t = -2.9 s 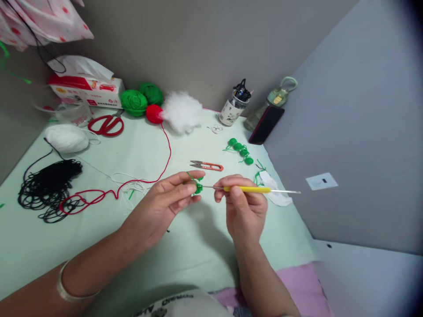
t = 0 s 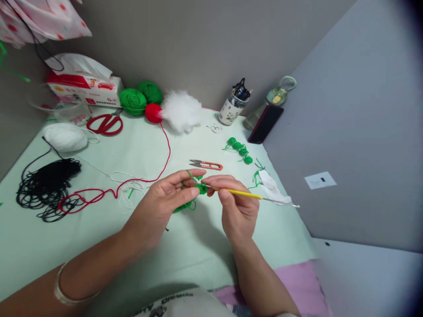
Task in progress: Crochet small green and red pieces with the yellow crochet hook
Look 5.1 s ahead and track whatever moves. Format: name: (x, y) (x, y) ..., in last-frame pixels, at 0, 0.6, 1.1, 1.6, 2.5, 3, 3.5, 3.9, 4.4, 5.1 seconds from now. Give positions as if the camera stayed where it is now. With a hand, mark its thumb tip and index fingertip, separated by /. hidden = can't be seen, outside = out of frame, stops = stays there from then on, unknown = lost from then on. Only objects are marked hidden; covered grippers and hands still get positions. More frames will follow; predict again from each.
yellow crochet hook: (242, 194) (225, 215) (221, 213) (238, 182) (237, 208) (240, 187) (245, 183) (244, 191) (240, 195) (241, 184)
small green crochet piece: (202, 188) hidden hidden (203, 189) (204, 188) (206, 186) (213, 187) (210, 191) (206, 197) (202, 190)
loose green yarn bundle: (185, 205) (185, 205) (185, 205) (185, 205) (185, 205) (185, 205) (185, 205) (167, 193) (143, 177) (159, 176)
left hand: (203, 187)/(206, 173) (200, 185)/(201, 166) (203, 187)/(201, 167) (200, 184)/(203, 169) (201, 186)/(198, 171) (198, 187)/(189, 184) (182, 166)/(184, 155) (183, 170)/(173, 204) (193, 189)/(205, 191) (199, 189)/(205, 176)
right hand: (218, 189)/(208, 186) (209, 196)/(198, 190) (207, 194)/(199, 186) (227, 180)/(219, 180) (216, 191)/(210, 185) (224, 182)/(218, 178) (231, 180)/(224, 177) (228, 186)/(220, 184) (225, 193)/(220, 190) (229, 182)/(221, 184)

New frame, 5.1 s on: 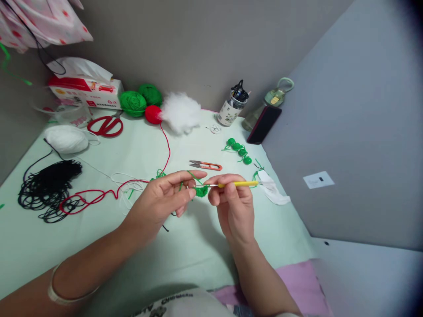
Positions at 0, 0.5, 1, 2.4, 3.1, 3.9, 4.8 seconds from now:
yellow crochet hook: (239, 184) (247, 192) (251, 204) (218, 222) (245, 184) (249, 204) (220, 222)
right hand: (227, 182)/(220, 184) (229, 189)/(218, 189) (223, 194)/(212, 190) (205, 198)/(196, 190) (233, 183)/(222, 185) (224, 196)/(214, 189) (207, 197)/(197, 191)

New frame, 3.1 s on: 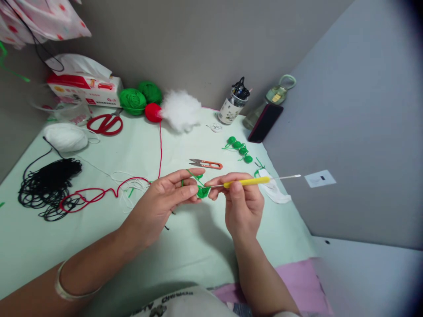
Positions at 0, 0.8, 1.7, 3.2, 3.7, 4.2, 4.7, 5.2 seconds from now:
yellow crochet hook: (247, 182) (251, 202) (221, 221) (240, 181) (245, 179) (239, 181) (247, 185) (248, 193)
small green crochet piece: (203, 191) (200, 186) hidden (202, 191) (194, 192) (201, 190) stops
right hand: (234, 182)/(223, 183) (225, 194)/(215, 187) (208, 196)/(197, 190) (229, 179)/(220, 181) (236, 176)/(224, 179) (228, 179)/(219, 179) (233, 184)/(221, 183) (230, 188)/(219, 186)

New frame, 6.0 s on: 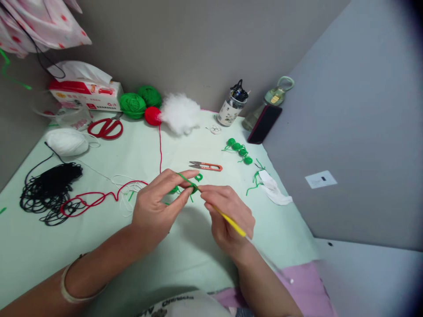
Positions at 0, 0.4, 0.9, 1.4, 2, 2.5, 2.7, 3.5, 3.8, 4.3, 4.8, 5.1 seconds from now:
yellow crochet hook: (231, 221) (237, 217) (239, 219) (242, 193) (241, 185) (242, 185) (240, 186) (232, 181) (236, 179) (236, 180) (233, 186) (232, 191)
small green crochet piece: (194, 188) (195, 192) (196, 194) (192, 191) (194, 190) (194, 191) (194, 192) (196, 193) (197, 197) (196, 196) (200, 189) (203, 195)
left hand: (192, 188)/(199, 175) (195, 186)/(194, 167) (198, 186)/(201, 171) (193, 185)/(194, 166) (202, 191)/(200, 164) (201, 192)/(199, 167) (199, 193)/(200, 170) (205, 194)/(201, 166) (204, 194)/(205, 168) (200, 193)/(206, 172) (204, 195)/(202, 171) (207, 198)/(204, 175)
right hand: (207, 205)/(198, 197) (209, 203)/(200, 195) (215, 202)/(206, 194) (225, 189)/(218, 186) (229, 182)/(221, 183) (229, 183)/(220, 184) (226, 184)/(217, 186) (224, 177)/(216, 182) (228, 176)/(219, 181) (229, 178)/(219, 182) (220, 182)/(212, 180) (211, 190)/(210, 187)

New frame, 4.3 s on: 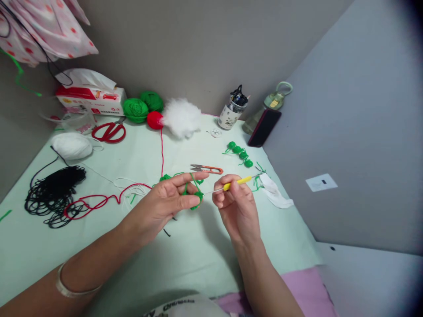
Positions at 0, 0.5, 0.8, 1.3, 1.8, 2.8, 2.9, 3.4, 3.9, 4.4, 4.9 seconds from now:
yellow crochet hook: (237, 183) (234, 189) (233, 194) (194, 173) (168, 169) (169, 173) (169, 174) (165, 173) (209, 213) (231, 286) (237, 256)
small green crochet piece: (198, 199) (202, 192) (205, 198) (179, 196) (167, 199) (163, 207) (162, 207) (159, 196) (188, 229) (200, 274) (204, 272)
orange thread snips: (207, 169) (207, 169) (207, 169) (207, 169) (206, 169) (175, 198) (175, 198) (195, 195) (207, 196) (218, 197) (218, 197)
left hand: (202, 196)/(207, 175) (206, 198)/(204, 174) (208, 201)/(205, 178) (187, 189)/(182, 189) (171, 194)/(169, 192) (165, 196)/(165, 195) (166, 197)/(165, 194) (163, 195)/(161, 194) (184, 218)/(185, 224) (204, 267)/(200, 238) (206, 266)/(202, 226)
right hand: (230, 181)/(221, 185) (222, 185)/(213, 183) (212, 193)/(211, 190) (208, 197)/(199, 186) (216, 174)/(211, 172) (177, 202)/(178, 192) (176, 203)/(178, 194) (195, 200)/(196, 194) (190, 230)/(190, 206) (207, 278)/(204, 265) (222, 255)/(209, 250)

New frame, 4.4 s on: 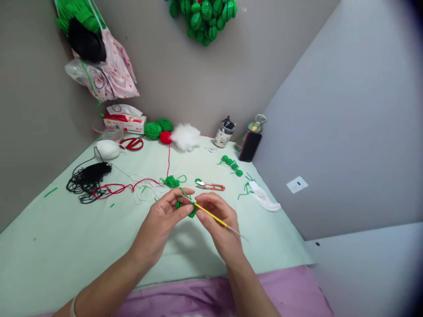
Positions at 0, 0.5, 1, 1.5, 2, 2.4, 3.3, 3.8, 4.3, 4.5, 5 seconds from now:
yellow crochet hook: (211, 215) (218, 204) (213, 240) (226, 217) (210, 241) (223, 211) (221, 209) (251, 199) (269, 198) (246, 192) (234, 167)
small green crochet piece: (192, 210) (195, 213) (190, 218) (189, 214) (195, 221) (194, 217) (196, 216) (251, 211) (270, 207) (242, 205) (231, 179)
loose green yarn bundle: (172, 181) (172, 181) (172, 181) (172, 181) (172, 181) (172, 181) (172, 181) (170, 188) (131, 183) (134, 185) (134, 182)
left hand: (195, 204)/(194, 192) (197, 204)/(196, 188) (194, 204)/(196, 191) (193, 204)/(195, 188) (198, 208)/(193, 187) (198, 208)/(197, 192) (199, 209)/(199, 193) (167, 172)/(175, 168) (143, 145)/(145, 143) (159, 172)/(160, 162) (197, 188)/(196, 190)
right hand: (197, 210)/(195, 203) (207, 202)/(200, 203) (198, 219)/(189, 212) (211, 213)/(201, 209) (202, 218)/(194, 211) (212, 208)/(204, 207) (212, 205)/(205, 206) (255, 197)/(253, 195) (273, 194)/(273, 193) (244, 192)/(242, 193) (231, 166)/(229, 171)

